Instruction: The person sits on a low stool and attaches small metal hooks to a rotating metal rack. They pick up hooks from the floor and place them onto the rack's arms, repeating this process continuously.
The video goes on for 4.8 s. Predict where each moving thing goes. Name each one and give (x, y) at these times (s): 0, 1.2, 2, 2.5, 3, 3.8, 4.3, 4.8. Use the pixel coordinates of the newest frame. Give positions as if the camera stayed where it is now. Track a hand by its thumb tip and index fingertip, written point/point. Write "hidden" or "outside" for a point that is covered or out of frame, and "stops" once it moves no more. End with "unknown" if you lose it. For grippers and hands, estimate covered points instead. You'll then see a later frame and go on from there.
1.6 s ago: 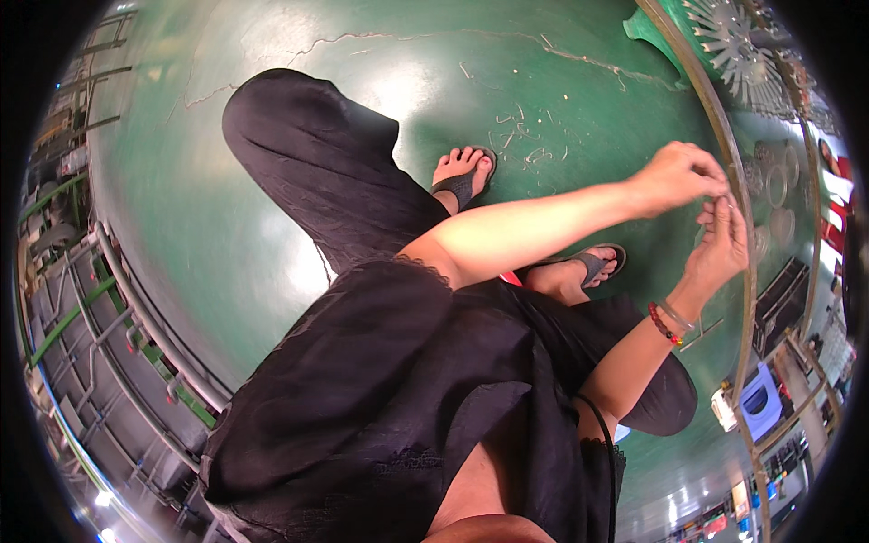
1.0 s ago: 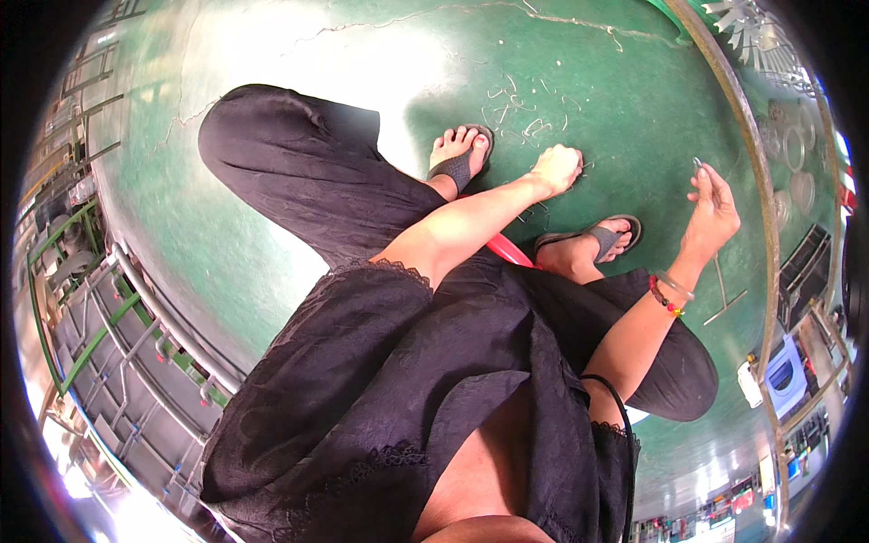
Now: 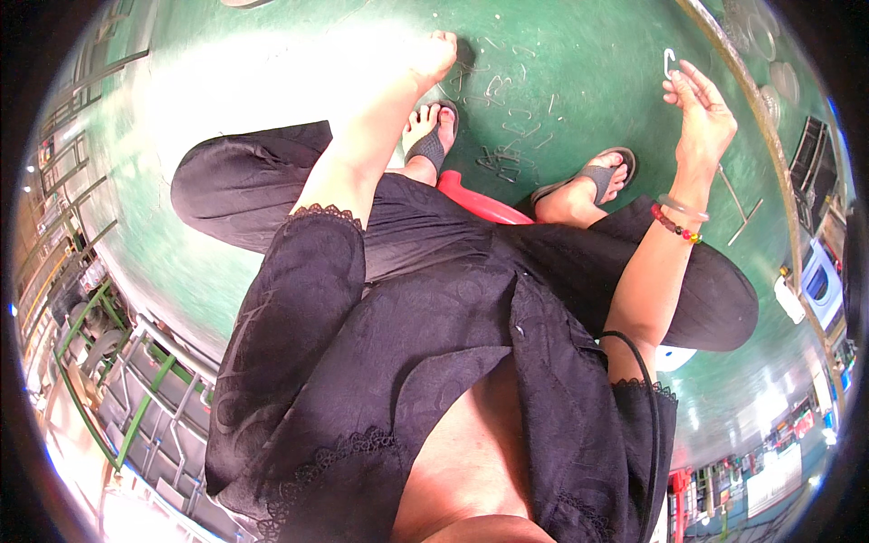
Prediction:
small silver metal hook: (668, 61) (686, 46) (679, 39) (680, 37) (668, 40) (591, 27) (637, 10) hidden
thin bent wire piece: hidden hidden hidden hidden hidden (581, 4) outside hidden
left hand: (448, 49)/(445, 43) (466, 97)/(465, 94) (476, 128)/(478, 124) (416, 86)/(402, 93) (444, 85)/(431, 80) (570, 10)/(578, 15) outside unknown
right hand: (677, 74)/(683, 62) (694, 63)/(702, 52) (694, 61)/(701, 50) (685, 49)/(694, 39) (676, 53)/(683, 40) (601, 48)/(608, 30) (641, 33)/(665, 14) unknown

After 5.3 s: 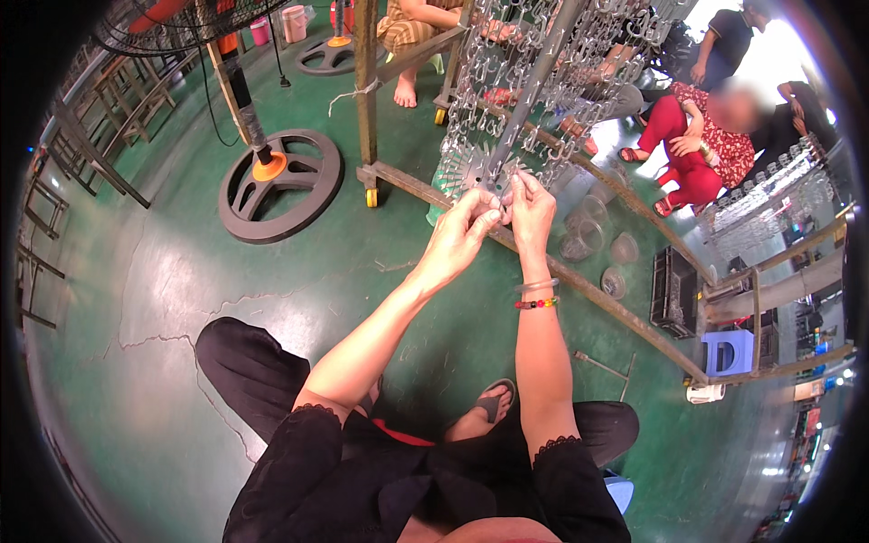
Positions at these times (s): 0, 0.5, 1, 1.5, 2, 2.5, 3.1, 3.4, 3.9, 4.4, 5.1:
small silver metal hook: (504, 202) (510, 214) (514, 205) (519, 198) (521, 201) (526, 187) (516, 188) (516, 197) (516, 213) (516, 228) (515, 221)
left hand: (497, 213)/(497, 210) (501, 214)/(501, 212) (494, 215)/(494, 213) (509, 206)/(509, 209) (514, 218)/(513, 221) (498, 224)/(496, 227) (505, 199)/(502, 200) (504, 197)/(497, 195) (504, 219)/(502, 208) (431, 286)/(427, 283) (398, 328)/(395, 326)
right hand: (515, 178)/(514, 172) (526, 184)/(528, 170) (526, 180)/(520, 179) (525, 196)/(516, 199) (527, 205)/(519, 207) (521, 198)/(524, 184) (520, 189)/(522, 187) (520, 195)/(524, 192) (513, 229)/(515, 216) (517, 236)/(521, 231) (509, 227)/(512, 224)

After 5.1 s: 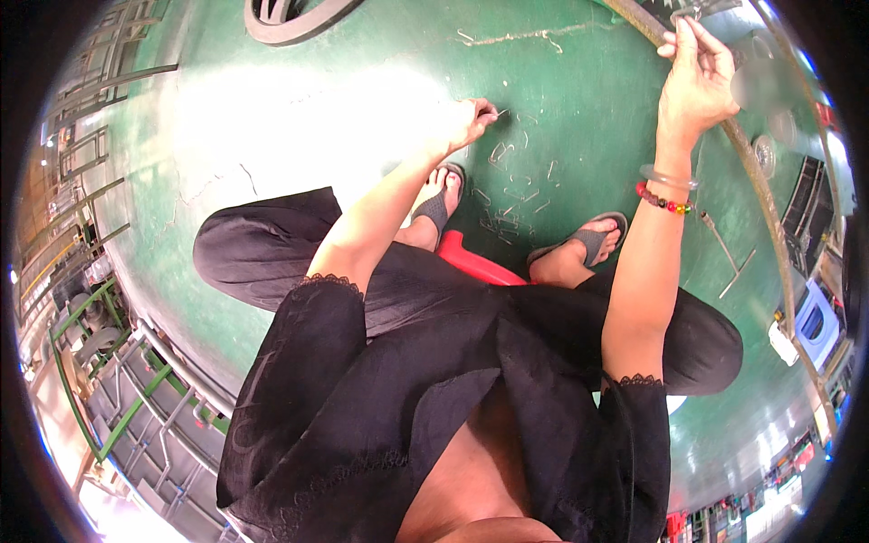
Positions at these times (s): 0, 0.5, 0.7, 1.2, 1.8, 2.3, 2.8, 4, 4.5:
small silver metal hook: (683, 15) (672, 17) (676, 23) (663, 23) (670, 33) (668, 35) (664, 26) (656, 23) hidden
thin bent wire piece: (500, 114) (534, 38) (534, 39) (643, 25) (641, 20) (660, 32) (653, 24) hidden hidden
left hand: (488, 121)/(486, 118) (536, 68)/(537, 68) (536, 72)/(541, 71) (636, 26)/(638, 24) (635, 16)/(638, 17) (658, 42)/(666, 40) (657, 34)/(658, 28) (640, 26)/(642, 26) (650, 23)/(660, 30)
right hand: (672, 20)/(677, 17) (672, 31)/(678, 25) (673, 30)/(679, 27) (664, 35)/(667, 31) (669, 47)/(667, 36) (665, 44)/(675, 34) (668, 43)/(667, 37) (660, 32)/(659, 32) (666, 27)/(658, 25)

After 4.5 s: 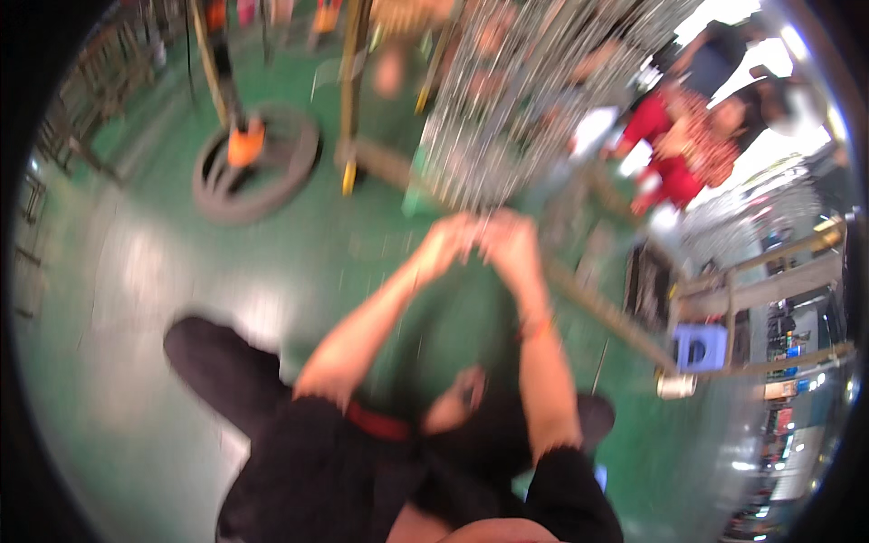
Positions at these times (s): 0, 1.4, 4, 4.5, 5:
left hand: (470, 235)/(477, 236) (456, 209)/(463, 209) (383, 370)/(381, 364) (391, 339)/(390, 335) (473, 231)/(476, 232)
right hand: (479, 234)/(475, 235) (483, 211)/(487, 212) (483, 221)/(488, 219) (484, 227)/(485, 222) (482, 234)/(482, 234)

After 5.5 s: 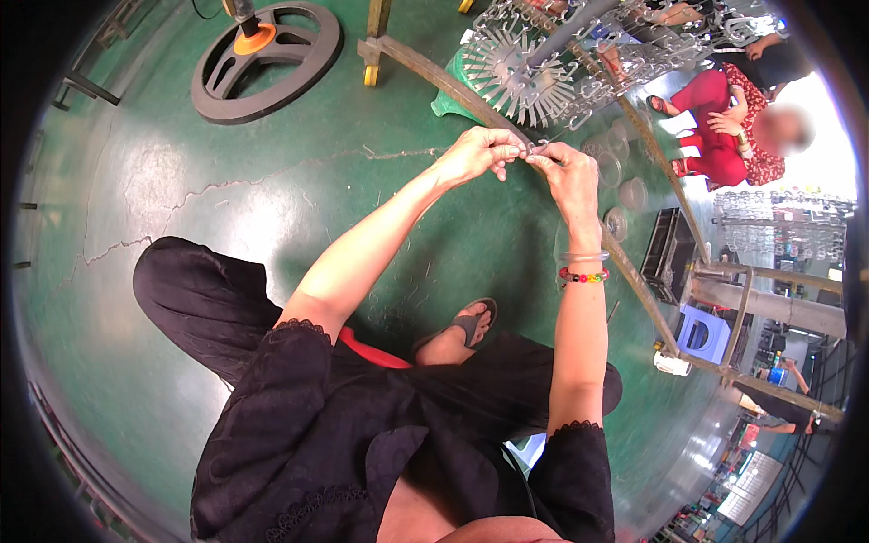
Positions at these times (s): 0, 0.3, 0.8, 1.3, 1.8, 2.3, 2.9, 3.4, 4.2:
small silver metal hook: (538, 147) (537, 147) (544, 123) (546, 117) (542, 119) (533, 119) (534, 125) hidden hidden
left hand: (519, 150)/(522, 155) (523, 153)/(527, 156) (508, 115)/(511, 116) (522, 110)/(523, 115) (519, 115)/(522, 119) (514, 117)/(516, 119) (506, 115)/(509, 116) (456, 120)/(464, 120) (380, 147)/(366, 141)
right hand: (534, 158)/(538, 151) (535, 157)/(535, 151) (540, 127)/(543, 130) (542, 119)/(546, 121) (540, 121)/(545, 122) (535, 121)/(539, 124) (536, 129)/(545, 118) (602, 61)/(612, 51) (654, 126)/(675, 141)

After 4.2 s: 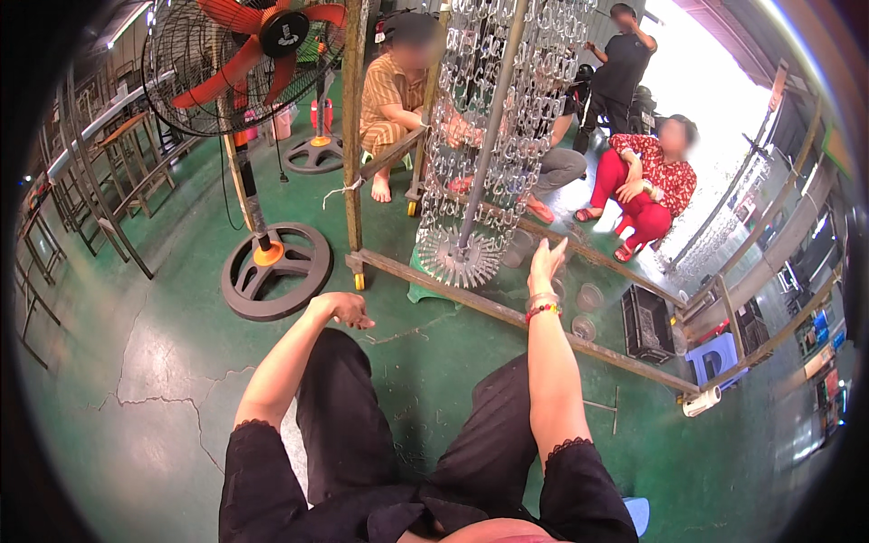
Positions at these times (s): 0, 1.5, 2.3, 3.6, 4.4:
left hand: (375, 323)/(366, 323) (388, 314)/(393, 319) (379, 311)/(381, 327) (381, 311)/(384, 330) (386, 315)/(389, 333)
right hand: (546, 237)/(568, 236) (437, 331)/(430, 335) (441, 330)/(435, 339) (429, 328)/(427, 332) (435, 331)/(426, 339)

